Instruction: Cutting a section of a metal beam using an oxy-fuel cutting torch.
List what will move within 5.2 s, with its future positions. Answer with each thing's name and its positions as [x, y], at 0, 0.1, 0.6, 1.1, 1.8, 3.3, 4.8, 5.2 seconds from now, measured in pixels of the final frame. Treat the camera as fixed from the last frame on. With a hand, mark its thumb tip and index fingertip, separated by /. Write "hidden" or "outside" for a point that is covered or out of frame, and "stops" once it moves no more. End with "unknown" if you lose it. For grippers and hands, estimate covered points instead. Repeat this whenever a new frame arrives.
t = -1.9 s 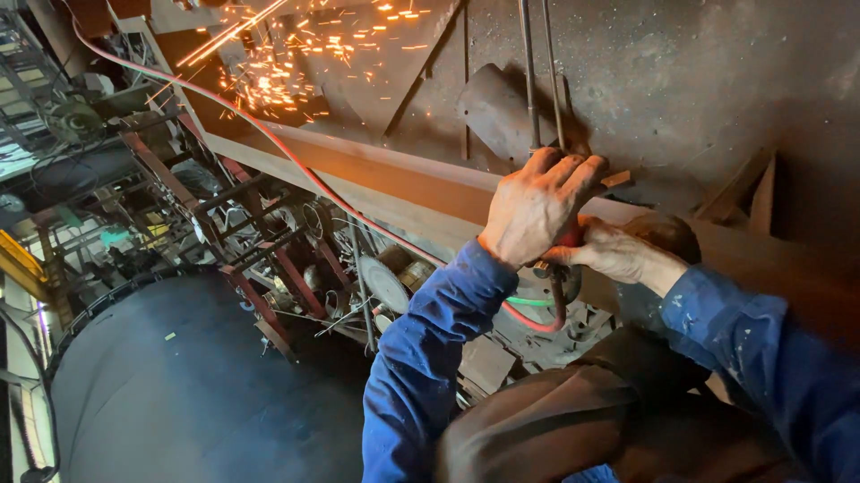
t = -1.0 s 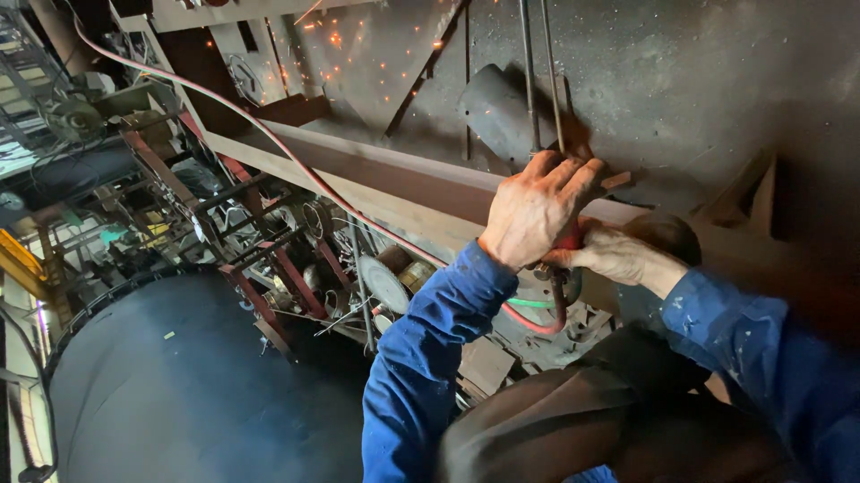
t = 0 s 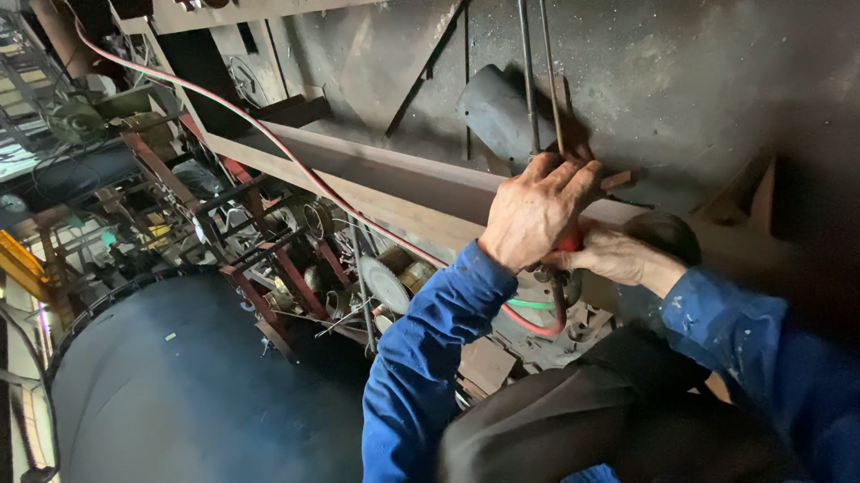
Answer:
oxy-fuel cutting torch with red handle: [567, 232] [567, 233] [565, 230] [565, 231] [563, 232] [496, 203] hidden [269, 283]
red and green twin gas hose: [335, 197] [335, 197] [335, 197] [335, 197] [335, 197] [335, 197] [315, 276] [269, 300]
left hand: [573, 202]/[594, 157] [573, 202]/[592, 156] [573, 209]/[594, 153] [570, 205]/[591, 157] [571, 208]/[592, 160] [462, 251]/[449, 221] [329, 284]/[338, 284] [282, 301]/[291, 300]
right hand: [546, 263]/[538, 239] [547, 262]/[537, 240] [549, 262]/[541, 260] [545, 263]/[536, 254] [542, 264]/[533, 250] [542, 246]/[533, 223] unknown

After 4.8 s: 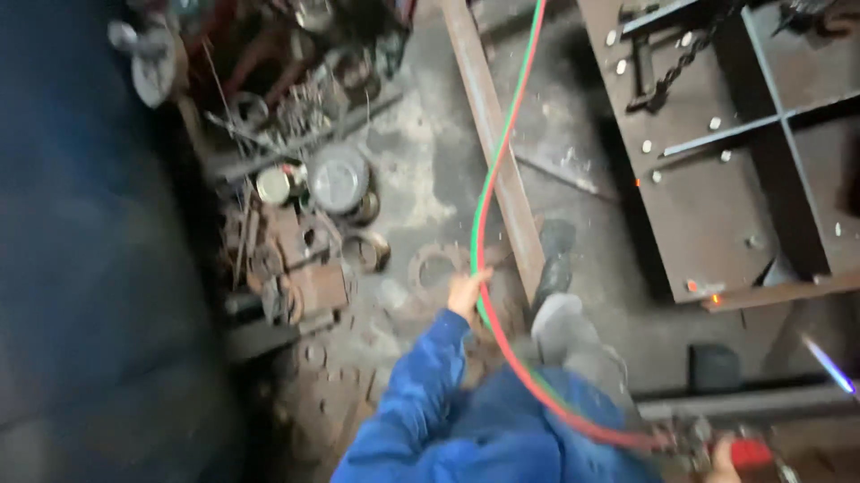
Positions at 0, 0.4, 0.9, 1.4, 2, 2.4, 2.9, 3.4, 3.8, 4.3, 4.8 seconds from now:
oxy-fuel cutting torch with red handle: hidden [761, 394] [768, 322] [854, 259] outside [855, 294] [826, 104] [711, 203] [724, 163] [777, 105] [788, 155]
red and green twin gas hose: [480, 241] [442, 215] [442, 151] [469, 83] [554, 147] [551, 87] [251, 32] [420, 172] [482, 105] outside outside
left hand: [489, 268]/[485, 273] [447, 233]/[448, 239] [441, 162]/[451, 168] [458, 116]/[465, 132] [551, 148]/[552, 153] [556, 56]/[551, 56] outside [400, 191]/[386, 209] [463, 186]/[435, 193] [417, 212]/[417, 207] [742, 106]/[736, 103]

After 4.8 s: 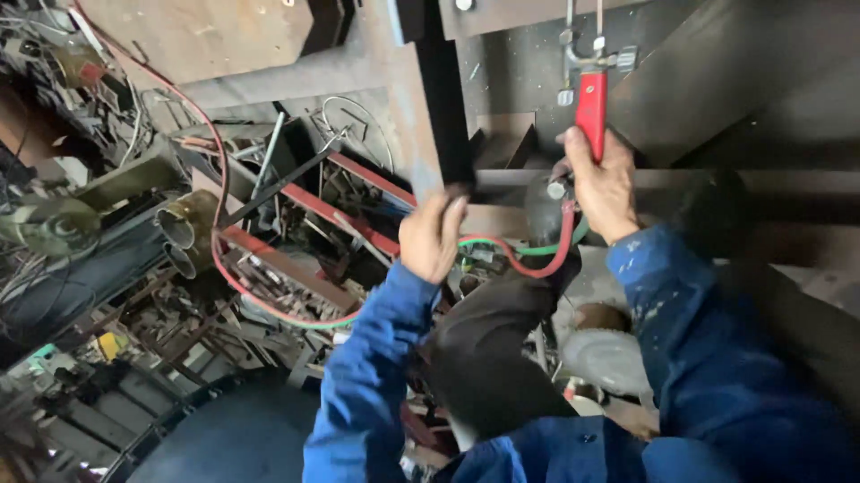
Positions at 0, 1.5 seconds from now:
oxy-fuel cutting torch with red handle: [591, 102] [712, 56]
left hand: [463, 208]/[462, 201] outside
right hand: [572, 132]/[562, 140] [682, 93]/[674, 82]

